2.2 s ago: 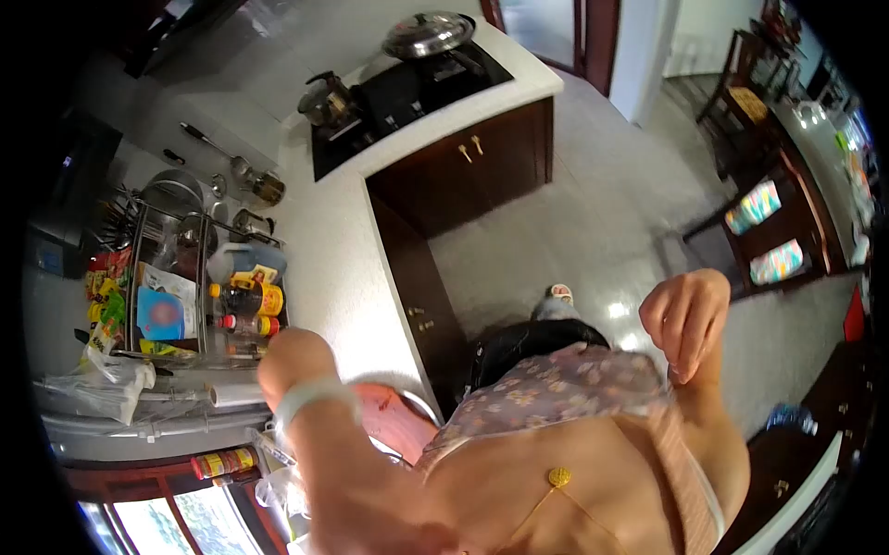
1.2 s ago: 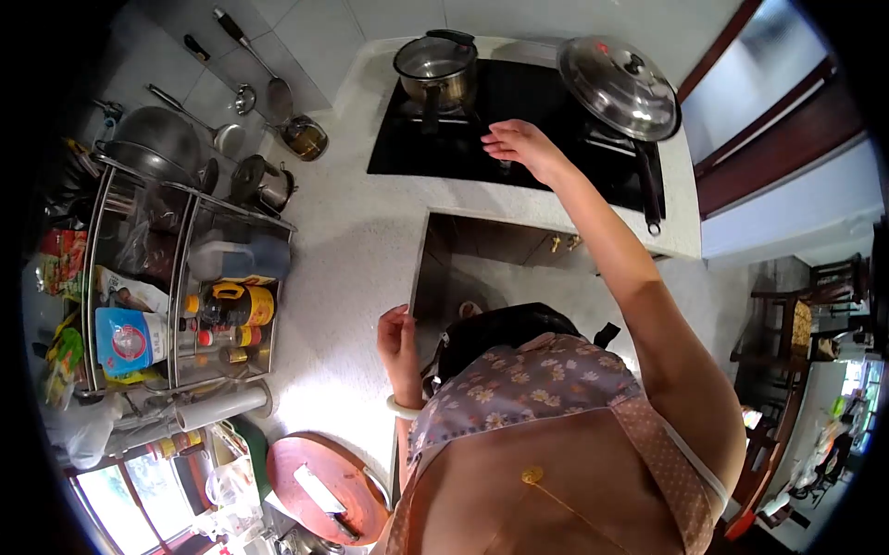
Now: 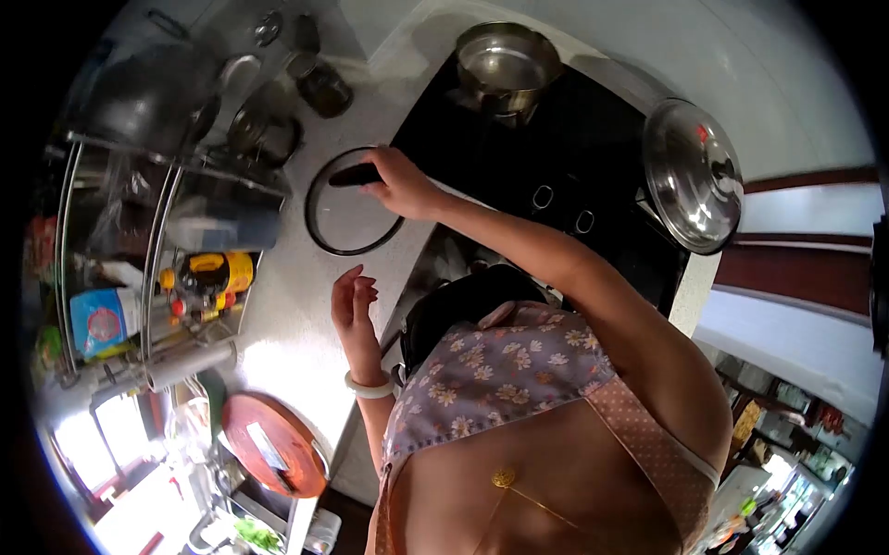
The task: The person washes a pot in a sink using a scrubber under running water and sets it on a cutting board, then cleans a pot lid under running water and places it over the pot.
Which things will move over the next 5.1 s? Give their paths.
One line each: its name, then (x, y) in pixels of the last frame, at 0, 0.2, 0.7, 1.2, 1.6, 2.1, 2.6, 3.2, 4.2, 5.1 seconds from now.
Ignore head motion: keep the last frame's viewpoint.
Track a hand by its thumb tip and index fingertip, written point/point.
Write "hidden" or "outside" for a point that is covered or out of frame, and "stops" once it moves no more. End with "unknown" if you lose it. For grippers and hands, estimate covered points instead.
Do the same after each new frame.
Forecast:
steel pot with black handle: (506, 72) (506, 72) (506, 72) (505, 72) (264, 224) (273, 529) (260, 534) (265, 514) (270, 504) (271, 499)
glass pot lid with black handle: (354, 201) (365, 203) (370, 213) (370, 213) (370, 213) (370, 213) (370, 213) (370, 213) hidden hidden
left hand: (360, 284)/(363, 272) (346, 313)/(345, 300) (347, 325)/(348, 314) (363, 390)/(362, 380) (354, 477)/(349, 471) (333, 554)/(330, 545) (274, 539)/(275, 532) (272, 532)/(274, 532) (275, 523)/(277, 525) (276, 521)/(281, 519)
right hand: (366, 187)/(368, 160) (373, 207)/(370, 184) (432, 202)/(424, 179) (486, 118)/(498, 133) (358, 381)/(360, 371) (311, 543)/(313, 538) (285, 546)/(289, 542) (213, 542)/(212, 538) (213, 509)/(212, 503) (216, 483)/(213, 480)

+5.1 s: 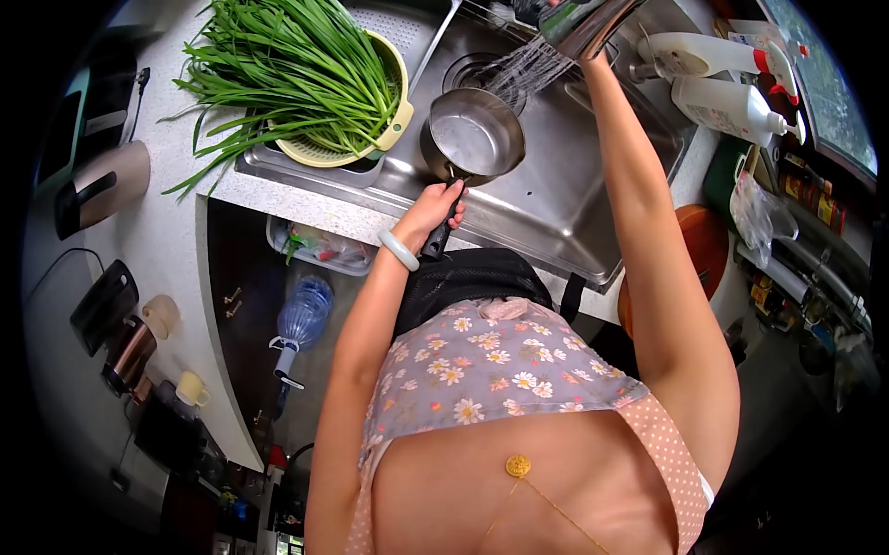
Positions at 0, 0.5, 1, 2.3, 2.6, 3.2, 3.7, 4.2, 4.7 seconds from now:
steel pot with black handle: (472, 136) (480, 138) (481, 130) (475, 119) (475, 119) (474, 116) (485, 129) (495, 133) (503, 140)
steel wool scrubber: hidden (468, 140) (459, 123) (484, 119) (441, 119) (488, 133) (504, 139) (505, 153) (507, 168)
left hand: (463, 182)/(468, 195) (471, 188)/(467, 202) (469, 175)/(463, 194) (464, 166)/(460, 183) (466, 165)/(462, 182) (464, 165)/(461, 181) (479, 181)/(460, 188) (484, 183)/(466, 189) (489, 187)/(469, 191)
right hand: (557, 7)/(566, 1) (476, 152)/(471, 129) (460, 129)/(455, 116) (481, 127)/(477, 124) (450, 124)/(440, 116) (485, 133)/(484, 130) (502, 154)/(500, 150) (490, 170)/(485, 165) (510, 169)/(508, 164)

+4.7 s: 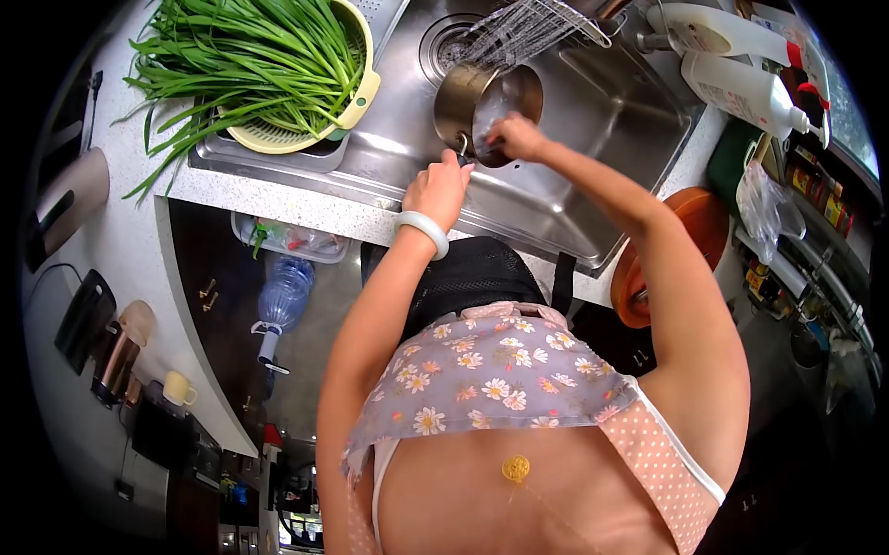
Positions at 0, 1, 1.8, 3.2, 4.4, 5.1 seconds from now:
steel pot with black handle: (488, 111) (510, 125) (493, 104) (484, 102) (511, 82) (502, 94)
steel wool scrubber: (492, 140) (510, 155) (452, 93) (447, 114) (476, 87) (491, 119)
left hand: (471, 166)/(447, 170) (482, 174)/(457, 174) (440, 116)/(414, 131) (438, 108)/(414, 124) (513, 130)/(505, 141) (470, 92)/(468, 113)
right hand: (496, 142)/(493, 136) (514, 158)/(509, 153) (460, 102)/(452, 96) (450, 118)/(446, 114) (482, 94)/(473, 90) (489, 133)/(485, 124)

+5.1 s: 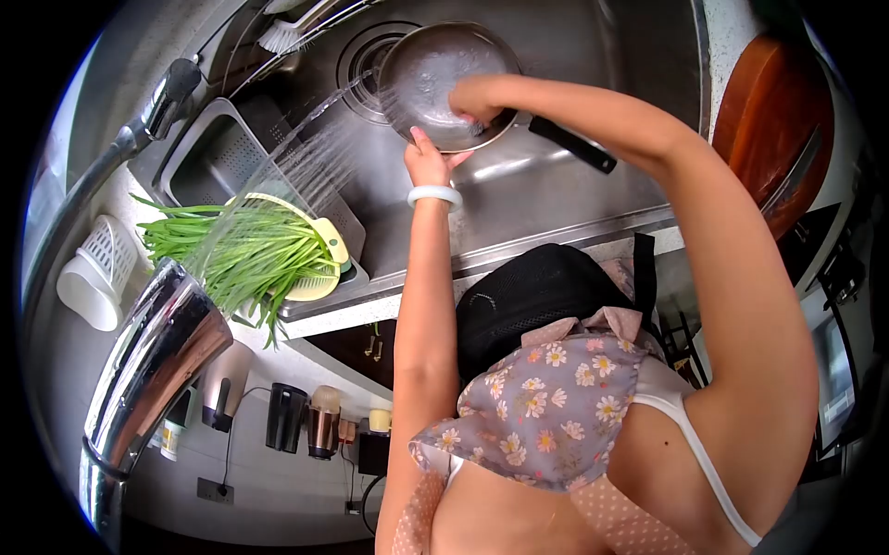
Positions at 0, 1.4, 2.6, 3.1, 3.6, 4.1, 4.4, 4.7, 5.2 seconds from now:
steel pot with black handle: (449, 87) (415, 98) (425, 103) (428, 102) (429, 100) (432, 100) (427, 99) (433, 100) (434, 100)
steel wool scrubber: (465, 115) (396, 139) (421, 98) (431, 97) (395, 123) (373, 92) (385, 135) (417, 80) (424, 73)
left hand: (412, 125)/(439, 129) (383, 147)/(397, 137) (399, 145)/(386, 132) (407, 150)/(381, 129) (405, 147)/(383, 129) (416, 139)/(389, 135) (415, 143)/(382, 133) (417, 152)/(386, 140) (411, 154)/(384, 142)
right hand: (476, 130)/(464, 124) (394, 146)/(387, 135) (429, 110)/(427, 107) (434, 109)/(434, 108) (406, 123)/(400, 119) (369, 97)/(374, 82) (387, 120)/(378, 109) (431, 94)/(422, 92) (439, 84)/(435, 80)

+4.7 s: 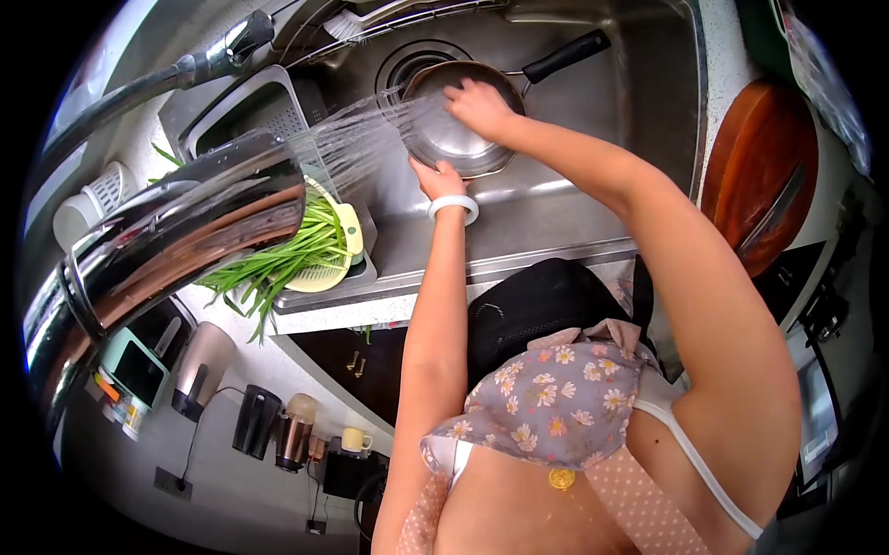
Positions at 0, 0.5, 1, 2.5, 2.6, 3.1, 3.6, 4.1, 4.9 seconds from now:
steel pot with black handle: (463, 118) (465, 117) (466, 118) (650, 193) (652, 192) (498, 138) (455, 123) (450, 120) (460, 126)
steel wool scrubber: (451, 97) (458, 92) (438, 92) (746, 168) (746, 166) (670, 132) (569, 124) (449, 93) (458, 159)
left hand: (441, 163)/(412, 148) (436, 163)/(412, 149) (436, 161)/(412, 151) (597, 221)/(598, 227) (601, 222)/(600, 229) (454, 173)/(447, 154) (402, 142)/(389, 135) (436, 164)/(429, 155) (413, 155)/(428, 154)
right hand: (461, 112)/(453, 110) (470, 105)/(466, 101) (451, 105)/(448, 102) (748, 159)/(789, 139) (746, 155)/(786, 135) (664, 126)/(680, 100) (554, 123)/(551, 91) (452, 103)/(441, 91) (453, 168)/(444, 165)

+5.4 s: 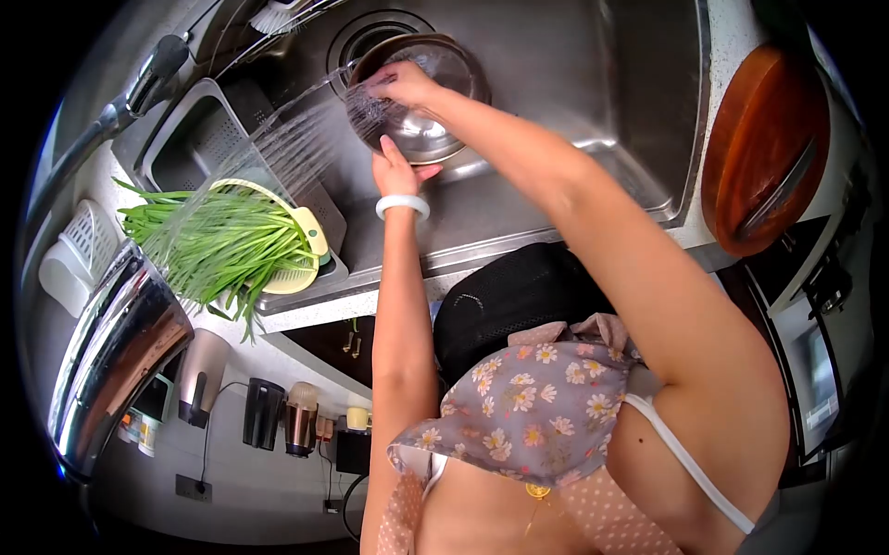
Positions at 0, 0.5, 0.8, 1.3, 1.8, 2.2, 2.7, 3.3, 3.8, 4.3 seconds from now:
steel pot with black handle: (418, 97) (409, 94) (404, 85) (398, 69) (400, 65) (403, 63) (397, 59) (408, 49) (402, 102) (417, 104)
steel wool scrubber: (378, 92) (391, 127) (426, 80) (409, 83) (411, 100) (379, 96) (370, 139) (426, 52) (415, 148) (459, 141)
left hand: (382, 134)/(397, 131) (373, 133)/(390, 131) (358, 117)/(360, 121) (490, 129)/(479, 133) (483, 130)/(475, 135) (485, 129)/(476, 131) (480, 124)/(471, 126) (467, 130)/(457, 135) (416, 219)/(419, 210) (465, 212)/(452, 193)
right hand: (371, 114)/(368, 108) (393, 129)/(383, 127) (438, 96)/(434, 93) (422, 89)/(416, 87) (416, 112)/(405, 112) (393, 104)/(382, 103) (388, 134)/(375, 122) (430, 61)/(422, 60) (415, 153)/(400, 148) (460, 142)/(446, 136)

